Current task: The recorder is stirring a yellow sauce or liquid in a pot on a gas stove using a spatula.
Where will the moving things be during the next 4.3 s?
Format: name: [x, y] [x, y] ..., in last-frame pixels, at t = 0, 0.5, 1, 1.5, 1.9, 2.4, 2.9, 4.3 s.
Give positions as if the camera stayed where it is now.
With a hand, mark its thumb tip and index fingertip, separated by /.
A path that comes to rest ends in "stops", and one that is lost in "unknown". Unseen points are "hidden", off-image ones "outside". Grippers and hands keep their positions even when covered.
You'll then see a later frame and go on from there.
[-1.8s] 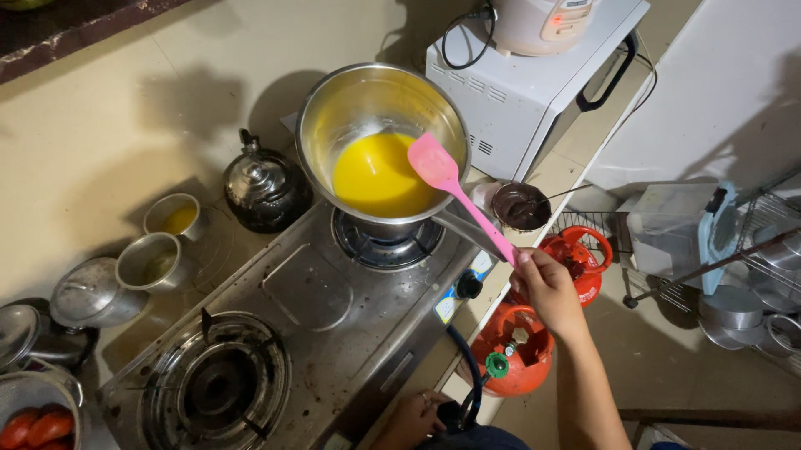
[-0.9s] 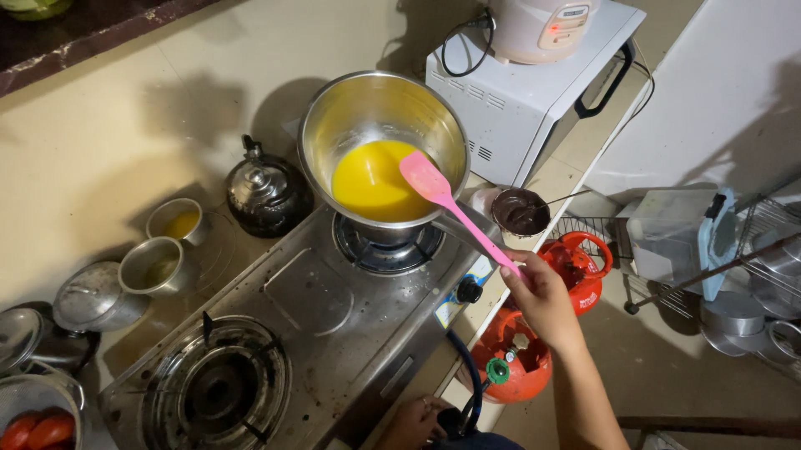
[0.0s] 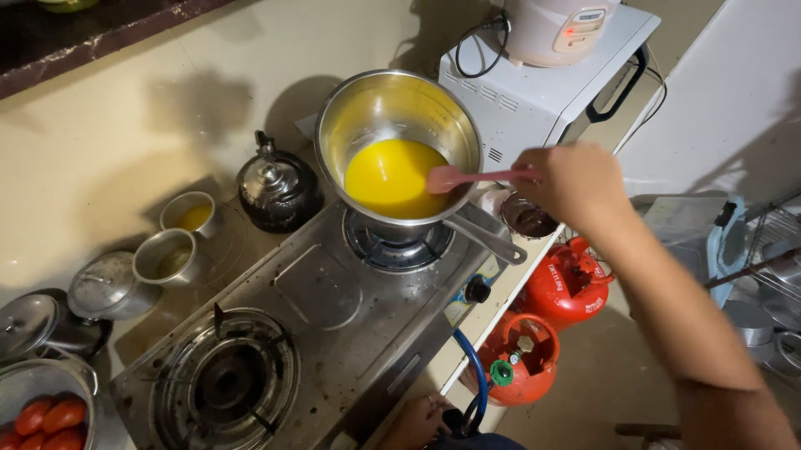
pink silicone spatula: [482, 176] [466, 186] [438, 154] [491, 179] [470, 167] [412, 165] [452, 190] [461, 180]
right hand: [516, 184]/[520, 171] [487, 193]/[488, 181] [477, 168]/[480, 153] [525, 186]/[532, 179] [495, 173]/[499, 171] [453, 175]/[445, 162] [510, 192]/[474, 179] [510, 187]/[495, 175]

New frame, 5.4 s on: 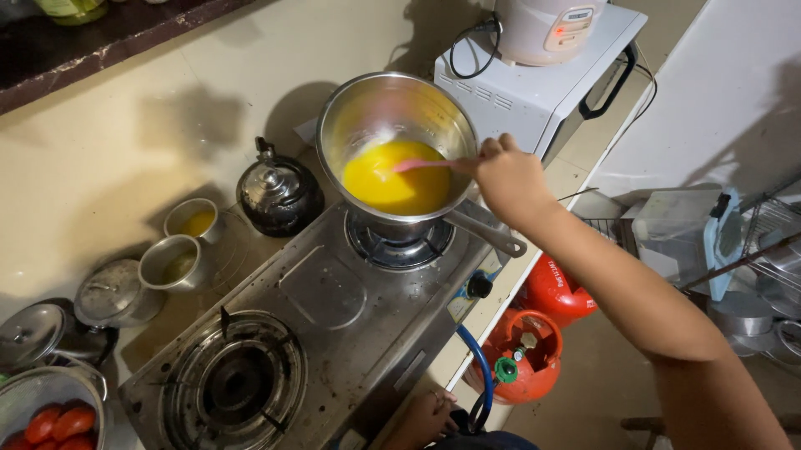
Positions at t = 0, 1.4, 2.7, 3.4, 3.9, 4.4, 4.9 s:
pink silicone spatula: [437, 164] [476, 183] [448, 146] [408, 185] [453, 184] [405, 176] [414, 147]
right hand: [485, 175]/[454, 161] [542, 222]/[537, 205] [493, 166]/[492, 154] [469, 181]/[446, 169] [509, 190]/[486, 171] [460, 197]/[424, 172] [467, 160]/[449, 143]

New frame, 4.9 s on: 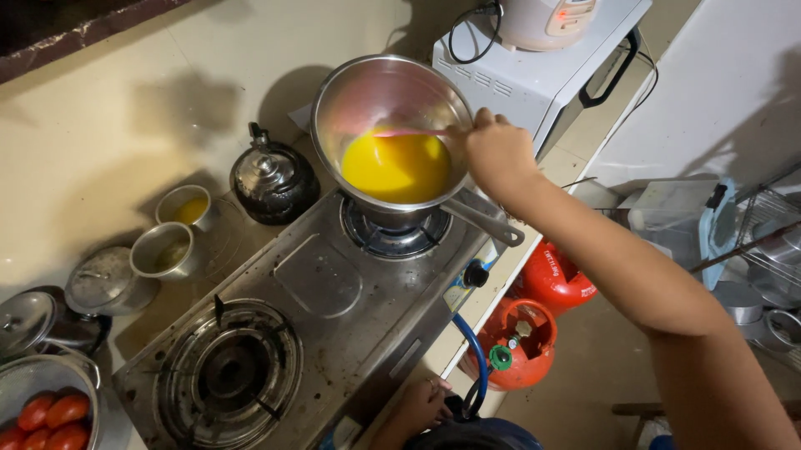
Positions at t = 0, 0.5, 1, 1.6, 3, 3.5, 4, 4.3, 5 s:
pink silicone spatula: [417, 132] [474, 160] [448, 189] [418, 156] [436, 184] [409, 178] [421, 162] [452, 169] [460, 150]
right hand: [471, 147]/[453, 129] [529, 170]/[508, 152] [506, 192]/[476, 179] [470, 180]/[435, 154] [497, 199]/[454, 178] [460, 203]/[429, 179] [479, 189]/[448, 162] [504, 193]/[468, 164] [513, 176]/[493, 148]

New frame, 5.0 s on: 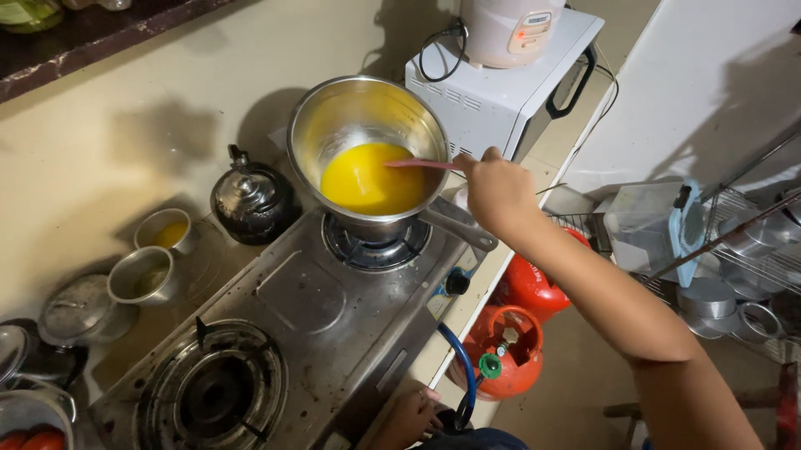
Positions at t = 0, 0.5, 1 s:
pink silicone spatula: [428, 164] [403, 160] [387, 196]
right hand: [479, 186]/[459, 161] [452, 182]/[443, 163] [447, 208]/[421, 184]

